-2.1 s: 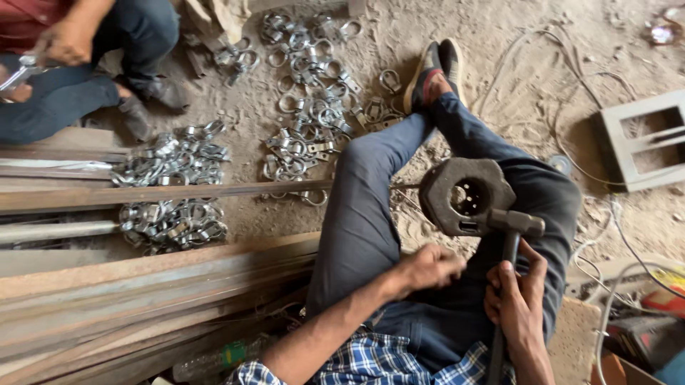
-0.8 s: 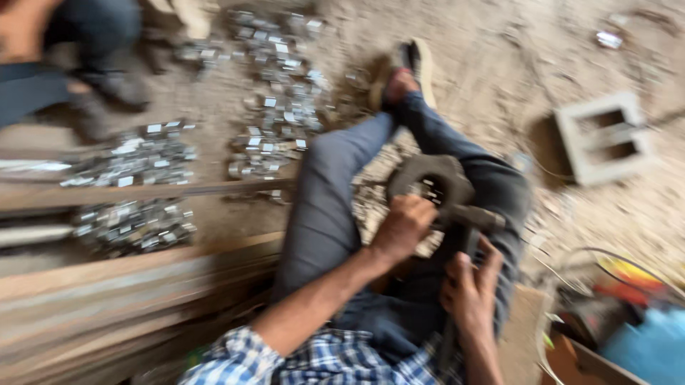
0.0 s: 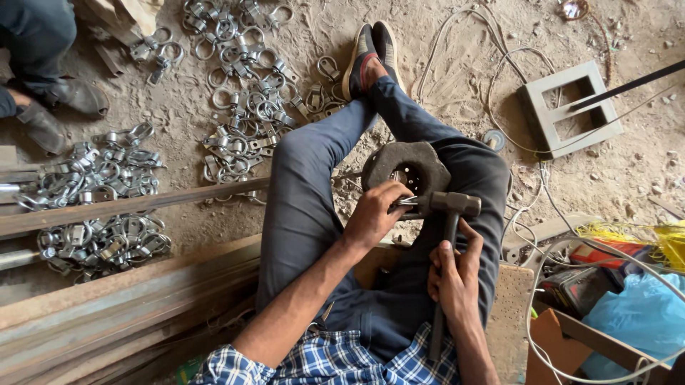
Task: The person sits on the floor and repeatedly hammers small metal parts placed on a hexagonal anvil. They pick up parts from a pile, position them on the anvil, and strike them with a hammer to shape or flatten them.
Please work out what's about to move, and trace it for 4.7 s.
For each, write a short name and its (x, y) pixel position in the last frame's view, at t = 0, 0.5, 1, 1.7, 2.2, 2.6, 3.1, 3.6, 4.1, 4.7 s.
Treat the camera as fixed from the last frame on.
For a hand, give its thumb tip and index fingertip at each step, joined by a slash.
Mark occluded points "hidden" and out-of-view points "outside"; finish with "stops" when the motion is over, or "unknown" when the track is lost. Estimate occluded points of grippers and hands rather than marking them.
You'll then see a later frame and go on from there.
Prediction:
ball-peen hammer: (453, 217) (449, 218) (460, 205) (427, 205) (435, 204) (484, 198) (480, 193) (475, 193) (464, 223) (462, 223)
small metal ring clamp: (405, 201) (399, 188) (408, 204) (408, 205) (412, 204) (411, 202) (412, 200) (415, 203) (408, 180) (400, 153)
left hand: (409, 209)/(411, 194) (414, 209)/(414, 196) (411, 226)/(413, 199) (414, 226)/(413, 200) (412, 225)/(412, 199) (412, 223)/(408, 199) (413, 220)/(407, 197) (416, 222)/(407, 198) (421, 210)/(416, 192) (416, 166)/(411, 139)
right hand: (445, 243)/(459, 220) (449, 244)/(458, 219) (455, 243)/(466, 208) (443, 244)/(441, 208) (442, 244)/(446, 208) (478, 247)/(492, 208) (474, 251)/(489, 213) (474, 244)/(481, 205) (467, 264)/(478, 231) (459, 259)/(471, 227)

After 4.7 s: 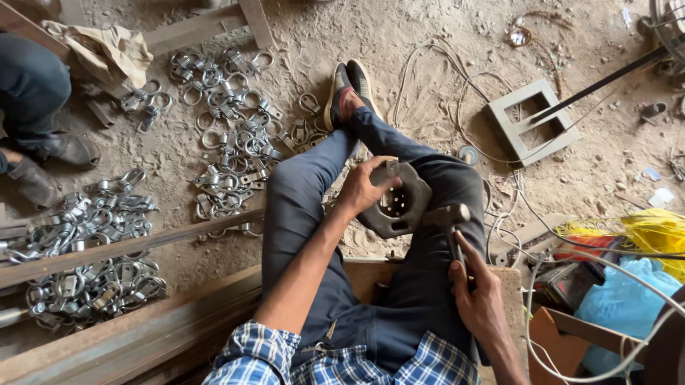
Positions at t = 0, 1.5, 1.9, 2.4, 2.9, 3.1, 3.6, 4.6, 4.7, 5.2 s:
ball-peen hammer: (449, 229) (406, 175) (430, 169) (407, 177) (470, 200) (468, 195) (466, 194) (467, 193) (466, 193) (439, 194)
small metal ring clamp: (385, 172) (385, 180) (390, 175) (385, 180) (370, 154) (358, 153) (366, 151) (388, 172) (387, 173) (391, 177)
left hand: (401, 182)/(394, 159) (388, 196)/(392, 166) (390, 194)/(395, 166) (397, 195)/(393, 166) (358, 147)/(370, 139) (341, 142)/(358, 137) (370, 151)/(369, 141) (390, 171)/(396, 154) (397, 182)/(396, 158) (392, 192)/(399, 163)
right hand: (452, 263)/(459, 232) (407, 207)/(413, 174) (424, 197)/(436, 167) (412, 205)/(418, 172) (470, 223)/(479, 199) (469, 217)/(476, 194) (468, 216)/(475, 192) (469, 215)/(477, 190) (468, 215)/(477, 190) (442, 226)/(448, 193)

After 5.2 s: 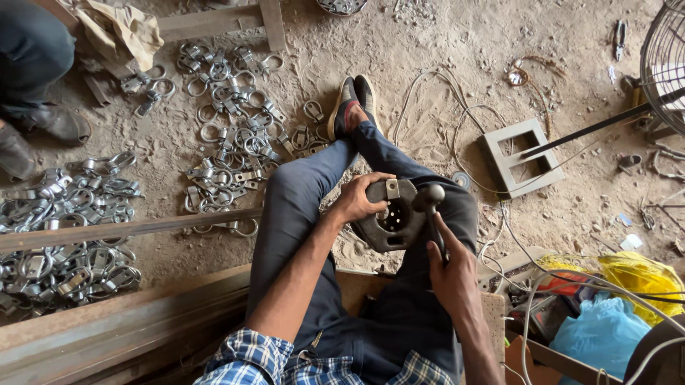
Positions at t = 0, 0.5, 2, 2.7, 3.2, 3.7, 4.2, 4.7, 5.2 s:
ball-peen hammer: (431, 212) (401, 194) (438, 232) (444, 229) (445, 227) (438, 228) (427, 230) (407, 236) (409, 234)
hexagonal iron anvil block: (390, 216) (390, 216) (390, 216) (390, 216) (390, 216) (387, 220) (381, 218) (378, 217) (375, 215)
small metal ring clamp: (384, 190) (379, 193) (373, 166) hidden hidden hidden hidden hidden hidden
left hand: (384, 205)/(393, 178) (384, 210)/(392, 177) (373, 168)/(379, 159) (331, 123)/(337, 128) (363, 87)/(357, 96) (382, 215)/(354, 187) (379, 212)/(361, 180) (375, 206)/(361, 188) (368, 202)/(364, 182)
right hand: (431, 243)/(439, 211) (402, 231)/(405, 194) (435, 263)/(445, 235) (433, 258)/(444, 231) (433, 258)/(445, 235) (428, 255)/(442, 231) (426, 260)/(439, 232) (414, 264)/(422, 235) (411, 262)/(421, 232)

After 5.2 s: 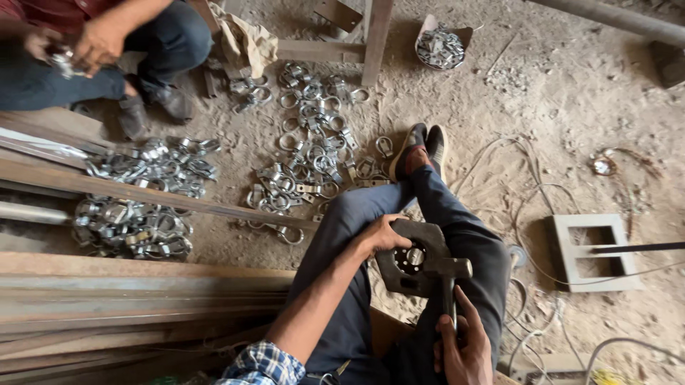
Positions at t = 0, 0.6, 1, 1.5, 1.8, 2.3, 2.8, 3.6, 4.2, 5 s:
ball-peen hammer: (448, 282) (474, 291) outside outside stops
hexagonal iron anvil block: (413, 258) (416, 254) (418, 254) (429, 260) (435, 253) (438, 252) (432, 252) (446, 257) (448, 259) (439, 247)
left hand: (408, 244)/(409, 224) (406, 241)/(408, 227) (407, 245)/(407, 224) (411, 251)/(412, 232) (417, 240)/(401, 223) (404, 227)/(408, 220) (413, 233)/(410, 225) (412, 221)/(415, 219) stops
right hand: (440, 313)/(457, 287) (460, 317)/(477, 297) outside/(526, 382) outside (461, 305)/(467, 281) (439, 258)/(457, 229) (441, 257)/(457, 225) (521, 343)/(536, 321) outside (432, 272)/(433, 258)

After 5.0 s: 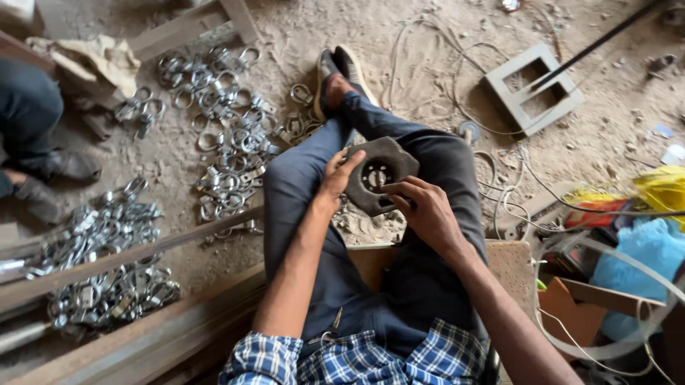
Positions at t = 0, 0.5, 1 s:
left hand: (361, 154)/(359, 151) (367, 154)/(361, 151) (366, 148)/(343, 139)
right hand: (390, 200)/(385, 187) (384, 241)/(386, 230) (382, 272)/(387, 265)

